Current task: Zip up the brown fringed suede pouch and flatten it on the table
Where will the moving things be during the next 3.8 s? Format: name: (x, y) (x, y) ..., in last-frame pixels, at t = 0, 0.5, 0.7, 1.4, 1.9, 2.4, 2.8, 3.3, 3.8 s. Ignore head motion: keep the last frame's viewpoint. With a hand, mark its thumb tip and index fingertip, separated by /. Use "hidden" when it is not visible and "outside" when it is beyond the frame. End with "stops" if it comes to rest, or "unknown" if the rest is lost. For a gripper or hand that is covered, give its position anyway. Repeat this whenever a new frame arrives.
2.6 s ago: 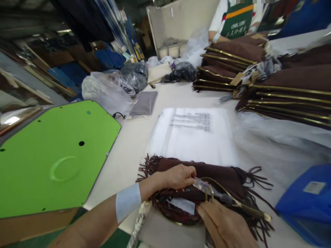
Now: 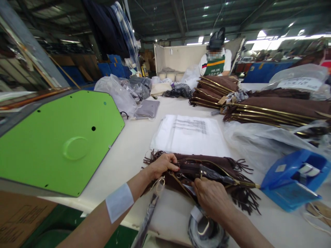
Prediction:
coiled plastic-wrapped shoulder strap: (206, 229) (203, 225) (203, 223) (202, 225) (202, 227) (203, 233) (202, 236) (203, 239) (207, 233)
left hand: (179, 171)/(175, 164) (178, 169)/(174, 164) (179, 170)/(175, 164) (173, 186)/(174, 181) (178, 176)/(175, 173) (174, 178)/(175, 178) (177, 171)/(173, 179) (178, 173)/(173, 179) (178, 171)/(173, 175)
right hand: (195, 183)/(196, 190) (189, 181)/(191, 188) (189, 181)/(190, 187) (189, 180)/(189, 187) (189, 181)/(189, 187) (190, 184)/(190, 190) (191, 184)/(189, 190) (187, 182)/(185, 189) (193, 191)/(190, 183)

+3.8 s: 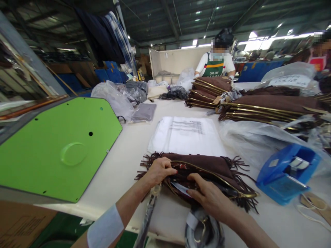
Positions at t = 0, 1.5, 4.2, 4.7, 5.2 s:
brown fringed suede pouch: (197, 176) (195, 174) (193, 175) (196, 175) (200, 170)
coiled plastic-wrapped shoulder strap: (204, 229) (199, 222) (193, 194) hidden hidden
left hand: (175, 171)/(170, 175) (188, 182)/(192, 186) (166, 184)/(173, 178) (158, 185)/(167, 178) (165, 159)/(169, 156)
right hand: (190, 189)/(187, 182) (201, 183)/(197, 181) (201, 178)/(199, 179) unknown

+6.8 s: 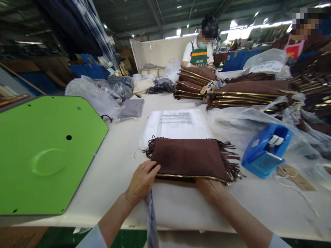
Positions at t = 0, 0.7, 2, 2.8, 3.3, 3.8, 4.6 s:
brown fringed suede pouch: (189, 160) (186, 161) (186, 163) (190, 164) (193, 167) (192, 167) (184, 161)
left hand: (153, 171)/(161, 167) (195, 200)/(204, 192) (216, 193)/(219, 192) (209, 199)/(207, 191) (144, 179)/(143, 182) (144, 207)/(143, 198) (149, 183)/(159, 162)
right hand: (199, 173)/(189, 165) (225, 187)/(228, 183) (234, 197)/(230, 197) unknown

